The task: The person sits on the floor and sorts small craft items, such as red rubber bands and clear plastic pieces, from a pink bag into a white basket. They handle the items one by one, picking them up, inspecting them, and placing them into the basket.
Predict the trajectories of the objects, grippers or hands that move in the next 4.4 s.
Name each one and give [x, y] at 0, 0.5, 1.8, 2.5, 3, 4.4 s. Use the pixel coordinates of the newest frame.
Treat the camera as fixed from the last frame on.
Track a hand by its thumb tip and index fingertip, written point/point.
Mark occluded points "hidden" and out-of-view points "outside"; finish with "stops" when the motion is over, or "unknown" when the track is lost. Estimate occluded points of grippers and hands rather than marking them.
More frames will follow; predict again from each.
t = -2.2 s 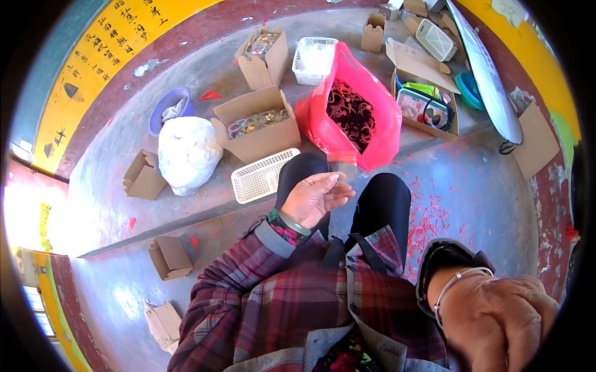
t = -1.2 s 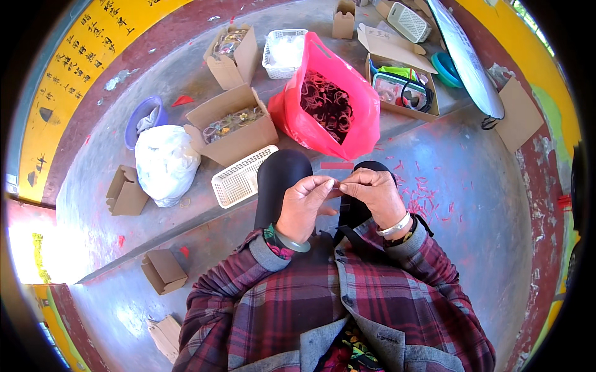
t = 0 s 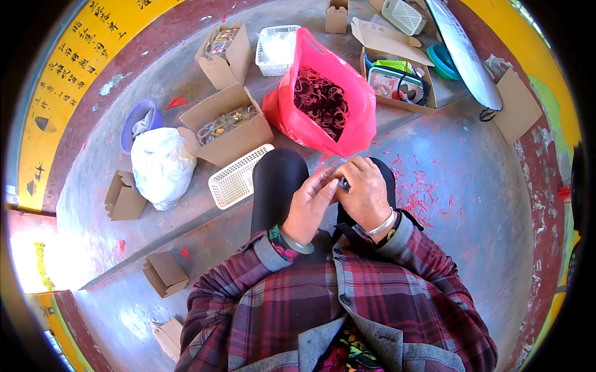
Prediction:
small clear plastic pouch with red seal strip: [335, 177] [327, 180] [330, 177] [335, 181] [331, 180] [331, 159]
left hand: [330, 182]/[335, 171] [322, 179]/[331, 178] [331, 185]/[336, 180] [328, 186]/[336, 175] [334, 191]/[342, 182] [334, 181]/[334, 159]

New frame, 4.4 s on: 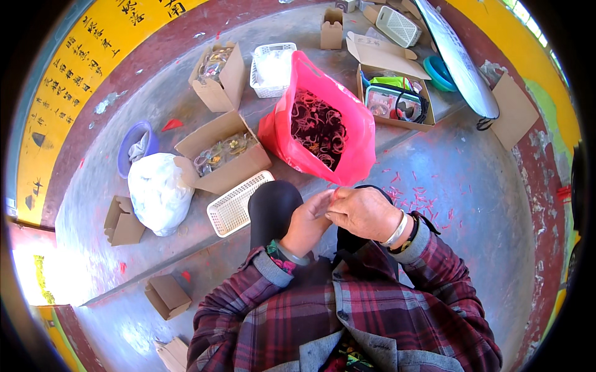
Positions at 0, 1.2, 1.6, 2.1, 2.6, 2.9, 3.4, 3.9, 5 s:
small clear plastic pouch with red seal strip: [331, 193] [313, 181] [321, 190] [324, 191] [329, 192] [330, 192] [325, 188] [332, 203] [347, 218]
pale gray hair tie with bead: hidden hidden hidden hidden hidden hidden [347, 131] [348, 183] [355, 220]
left hand: [334, 214]/[333, 192] [308, 188]/[318, 185] [312, 189]/[323, 185] [316, 190]/[325, 186] [321, 193]/[331, 189] [324, 192]/[334, 189] [320, 192]/[331, 189] [330, 206]/[339, 206] [342, 218]/[353, 218]
right hand: [333, 214]/[337, 212] [322, 199]/[309, 181] [340, 128]/[338, 125] [341, 120]/[341, 121] [338, 119]/[336, 118] [344, 121]/[345, 122] [360, 132]/[359, 135] [349, 201]/[351, 197] [357, 223]/[354, 220]

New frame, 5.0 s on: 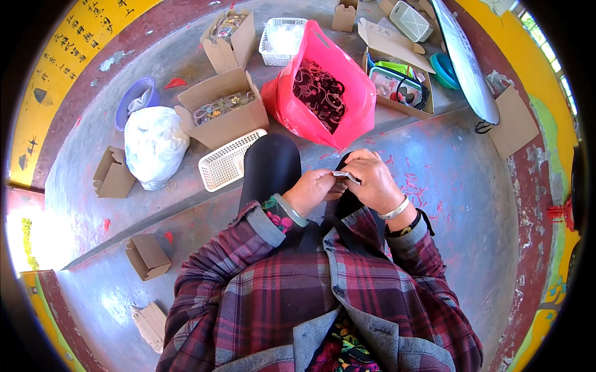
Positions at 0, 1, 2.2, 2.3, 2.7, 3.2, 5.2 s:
small clear plastic pouch with red seal strip: [339, 175] [333, 159] [301, 148] [301, 148] [305, 151] [304, 152] [303, 158]
pale gray hair tie with bead: [347, 176] [355, 152] [326, 159] [324, 159] [318, 158] [314, 162] [310, 162]
left hand: [335, 175]/[345, 178] [320, 153]/[328, 153] [309, 148]/[323, 142] [309, 146]/[322, 141] [302, 138]/[324, 146] [305, 140]/[325, 147] [299, 139]/[316, 134]
right hand: [349, 180]/[346, 175] [347, 169]/[347, 160] [322, 186]/[321, 168] [321, 188]/[319, 168] [313, 192]/[312, 161] [315, 195]/[317, 153] [313, 197]/[311, 159]

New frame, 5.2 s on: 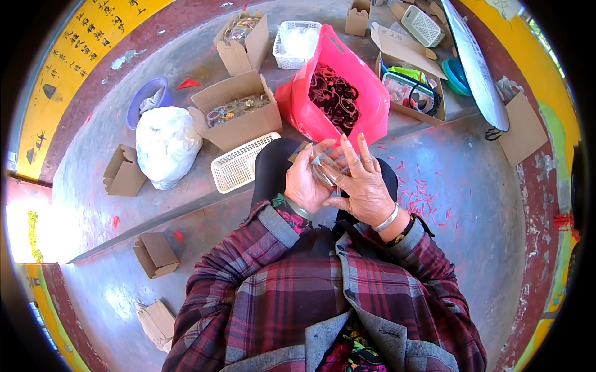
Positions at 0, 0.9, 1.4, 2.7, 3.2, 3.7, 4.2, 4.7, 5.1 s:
small clear plastic pouch with red seal strip: [319, 164] [319, 163] [320, 162] [325, 153] [361, 182] [356, 168] [354, 174] [357, 171] [359, 177]
pale gray hair tie with bead: [325, 168] [324, 171] [328, 172] [334, 157] [362, 183] [357, 169] stops
left hand: [315, 145]/[332, 141] [324, 148]/[331, 141] [331, 152]/[338, 142] [328, 153]/[340, 150] [358, 187]/[361, 170] [355, 175]/[360, 167] [358, 180]/[363, 170] [357, 178]/[362, 169] [360, 184]/[366, 175]
right hand: [327, 203]/[326, 165] [323, 202]/[325, 163] [325, 200]/[327, 158] [353, 158]/[348, 162] [371, 176]/[370, 174] [367, 172]/[364, 159] [364, 177]/[366, 170] [361, 175]/[364, 170] [363, 181]/[365, 175]

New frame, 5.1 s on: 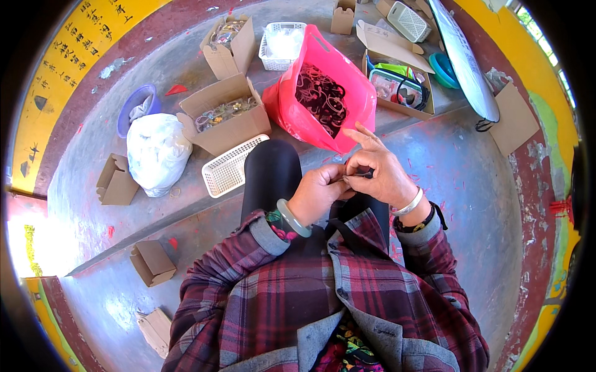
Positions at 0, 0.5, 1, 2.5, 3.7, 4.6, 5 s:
pale gray hair tie with bead: [345, 171] [344, 173] [344, 169] [341, 181] [342, 189] [341, 187] [345, 181]
left hand: [350, 181]/[355, 173] [342, 171]/[349, 164] [341, 169]/[347, 163] [333, 170]/[332, 167] [336, 173]/[334, 163] [336, 177]/[330, 149] [336, 164]/[338, 158]
right hand: [352, 178]/[353, 173] [357, 167]/[350, 159] [358, 170]/[355, 157] [351, 169]/[353, 167] [347, 167]/[339, 168] [348, 165]/[342, 160] [349, 160]/[346, 156]

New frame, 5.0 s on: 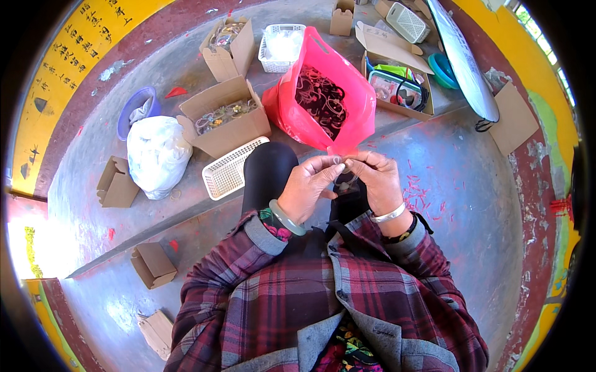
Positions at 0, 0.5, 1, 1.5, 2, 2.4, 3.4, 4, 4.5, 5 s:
left hand: [335, 166]/[338, 160] [330, 163]/[339, 163] [334, 169]/[340, 163] [339, 173]/[345, 165] [343, 179]/[350, 169] [335, 172]/[343, 168] [334, 170]/[342, 164] [337, 175]/[344, 171] [331, 167]/[337, 163] [332, 166]/[339, 163]
right hand: [349, 162]/[346, 158] [349, 160]/[344, 161] [348, 169]/[346, 157] [349, 173]/[347, 166] [348, 178]/[349, 173] [351, 164]/[353, 155] [354, 176]/[355, 166] [355, 184]/[354, 180] [348, 171]/[352, 159] [354, 163]/[354, 165]

